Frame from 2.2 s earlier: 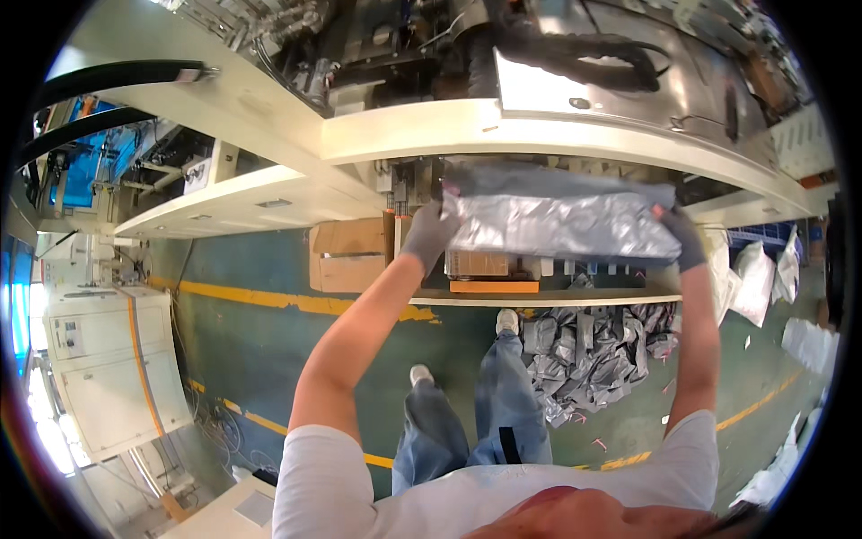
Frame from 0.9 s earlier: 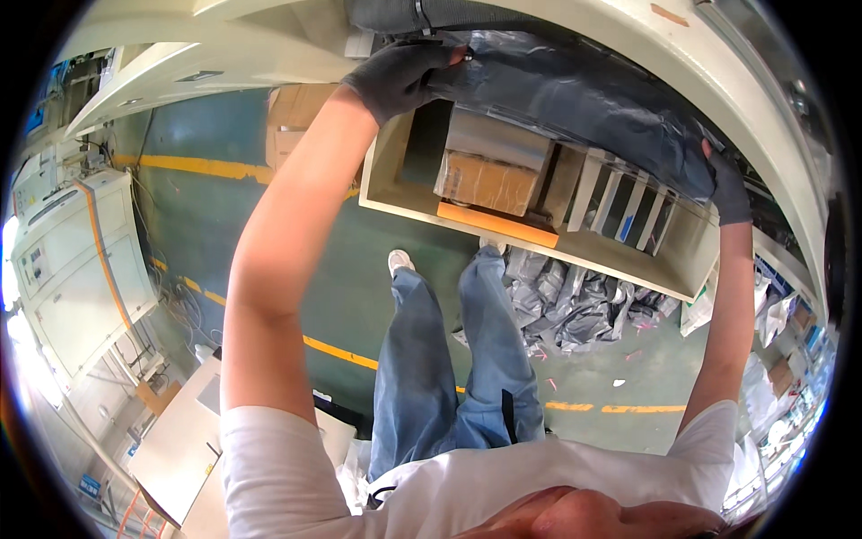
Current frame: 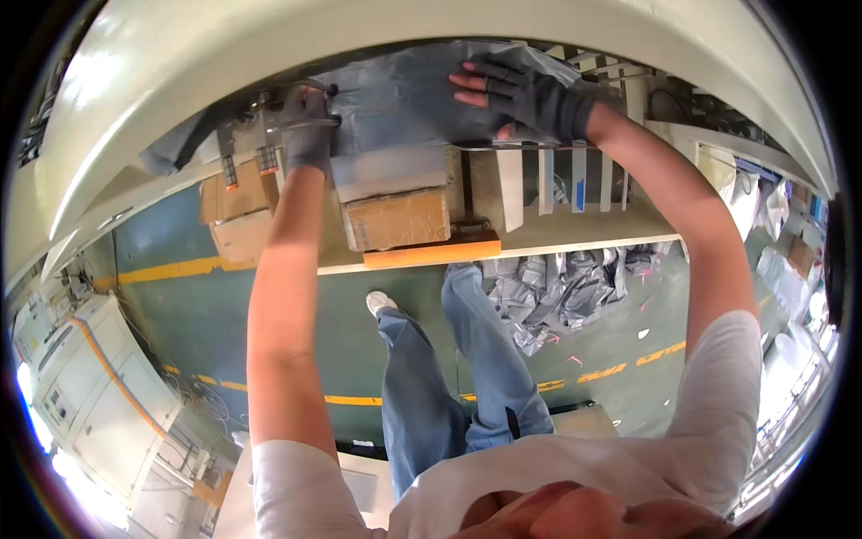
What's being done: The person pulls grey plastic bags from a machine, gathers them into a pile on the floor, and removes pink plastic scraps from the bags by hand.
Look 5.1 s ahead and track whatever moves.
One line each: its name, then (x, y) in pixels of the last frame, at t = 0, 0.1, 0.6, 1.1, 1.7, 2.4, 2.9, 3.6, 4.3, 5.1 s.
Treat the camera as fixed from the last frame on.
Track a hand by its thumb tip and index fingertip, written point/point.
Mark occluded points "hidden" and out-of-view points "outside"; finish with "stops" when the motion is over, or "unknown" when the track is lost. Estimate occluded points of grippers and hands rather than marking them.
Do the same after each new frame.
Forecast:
stack of grey plastic bags: (438, 97) (434, 92) (442, 135) stops
grey plastic bag bundle with pink tie: hidden hidden hidden (531, 244) (524, 366) (504, 381) (493, 378) (454, 407) hidden hidden
left hand: (320, 89)/(327, 91) (315, 86)/(317, 88) (331, 244)/(327, 234) (414, 354)/(414, 349) (512, 362)/(511, 345) (471, 381)/(486, 381) (468, 394)/(471, 389) (445, 423)/(446, 410) (214, 429)/(211, 425) (261, 399)/(259, 398)
right hand: (506, 126)/(474, 84) (518, 116)/(491, 76) (690, 247)/(692, 239) (519, 260)/(542, 249) (544, 380)/(544, 353) (490, 413)/(499, 400) (519, 427)/(518, 425) (446, 446)/(452, 445) (378, 411)/(377, 408) (396, 362)/(397, 358)

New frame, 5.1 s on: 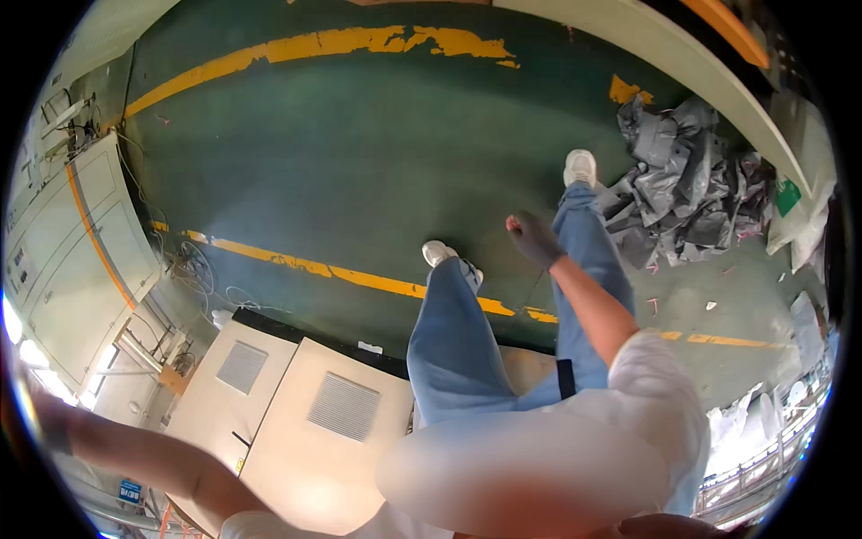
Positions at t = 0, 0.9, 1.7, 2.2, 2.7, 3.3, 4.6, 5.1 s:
grey plastic bag bundle with pink tie: hidden hidden (474, 283) (374, 340) hidden hidden hidden hidden
left hand: (265, 246)/(261, 245) (368, 237)/(370, 238) (440, 315)/(432, 308) (212, 264)/(176, 217) unknown
right hand: (510, 229)/(512, 224) (527, 217)/(525, 206) (629, 309)/(628, 300) (675, 335)/(717, 238) unknown

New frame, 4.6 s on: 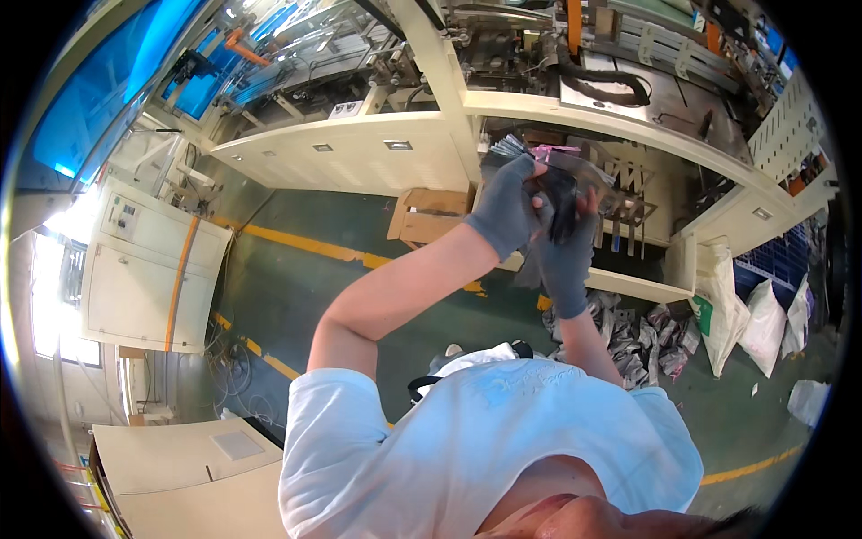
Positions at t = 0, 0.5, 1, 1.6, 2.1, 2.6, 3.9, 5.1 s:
grey plastic bag bundle with pink tie: (555, 202) (608, 213) (596, 223) (581, 225) (561, 189) (705, 127) (566, 168) (565, 164)
left hand: (538, 167)/(542, 170) (580, 178)/(592, 183) (573, 250)/(566, 147) (586, 172)/(600, 154) (596, 145)/(639, 136) (652, 44)/(671, 30) (520, 157)/(513, 151) (522, 148)/(519, 136)
right hand: (544, 219)/(583, 186) (584, 212)/(605, 181) (601, 208)/(607, 199) (599, 218)/(612, 193) (561, 233)/(571, 225) (648, 233)/(641, 211) (649, 188)/(648, 179) (644, 180)/(647, 178)

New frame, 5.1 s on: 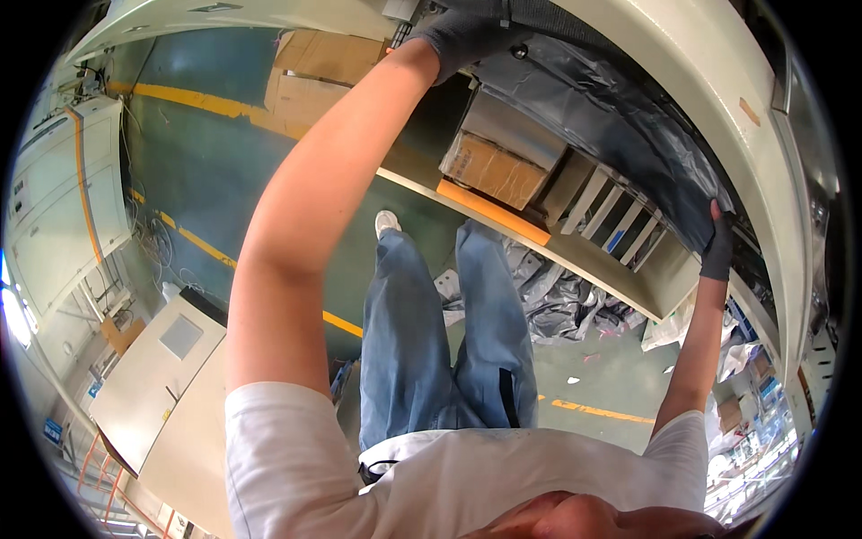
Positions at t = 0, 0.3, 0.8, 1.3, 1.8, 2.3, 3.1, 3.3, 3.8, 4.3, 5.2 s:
grey plastic bag bundle with pink tie: (613, 121) (617, 123) (643, 115) (678, 217) (561, 316) stops
grey plastic bag bundle with pink tie: hidden hidden hidden hidden (509, 246) (494, 249) (462, 380) (422, 401) (353, 462) (280, 317) (366, 299)
left hand: (522, 25)/outside (527, 47)/(522, 32) (561, 125)/(577, 101) (556, 127)/(582, 109) (400, 308)/(405, 298) (452, 261)/(455, 263) (419, 373)/(452, 359) (397, 383)/(430, 361) (357, 450)/(372, 444) (244, 293)/(242, 280) (356, 299)/(356, 299)
right hand: (712, 201)/(716, 189) (700, 196)/(699, 191) (594, 143)/(581, 110) (706, 249)/(710, 247) (509, 269)/(522, 264) (492, 262)/(504, 258) (433, 381)/(443, 384) (416, 430)/(423, 432) (349, 468)/(353, 468) (448, 362)/(451, 355) (349, 327)/(354, 324)

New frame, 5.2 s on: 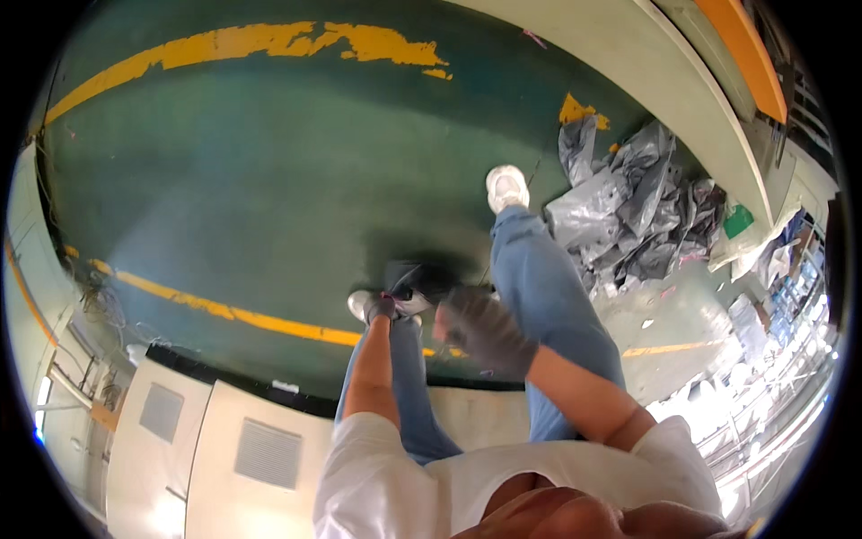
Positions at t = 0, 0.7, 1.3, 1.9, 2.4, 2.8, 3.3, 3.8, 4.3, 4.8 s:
grey plastic bag bundle with pink tie: (420, 283) (373, 239) (383, 291) (394, 345) (117, 382) (413, 342) hidden hidden hidden hidden
left hand: (402, 288)/(402, 288) (384, 305)/(376, 301) (253, 323)/(243, 314) (342, 304)/(342, 292) (349, 287)/(343, 278) (391, 371)/(373, 350) unknown
right hand: (445, 332)/(452, 324) (448, 522)/(413, 516) outside (487, 302)/(499, 276) (568, 388)/(577, 354) (548, 373)/(552, 354) unknown

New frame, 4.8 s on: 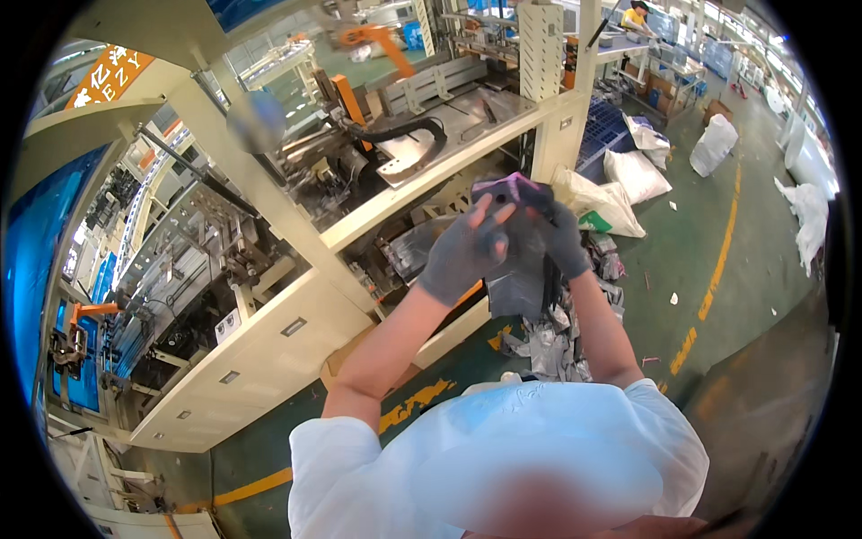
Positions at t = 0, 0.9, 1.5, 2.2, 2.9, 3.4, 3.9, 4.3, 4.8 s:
grey plastic bag bundle with pink tie: (520, 249) (549, 199) (449, 141) (459, 237) (431, 239) (428, 241) (428, 239) (429, 240) (433, 246)
left hand: (486, 229)/(498, 210) (564, 149)/(564, 146) (424, 85)/(416, 89) (412, 272)/(407, 263) (388, 257)/(383, 257) (387, 255)/(386, 256) (386, 258)/(387, 260) (379, 244)/(373, 248) (395, 284)/(393, 285)
right hand: (533, 214)/(528, 200) (548, 234)/(545, 212) (512, 205)/(484, 208) (490, 199)/(489, 201) (473, 201)/(471, 199) (473, 200)/(473, 202) (471, 198)/(470, 199) (471, 197)/(468, 199) (476, 207)/(473, 204)

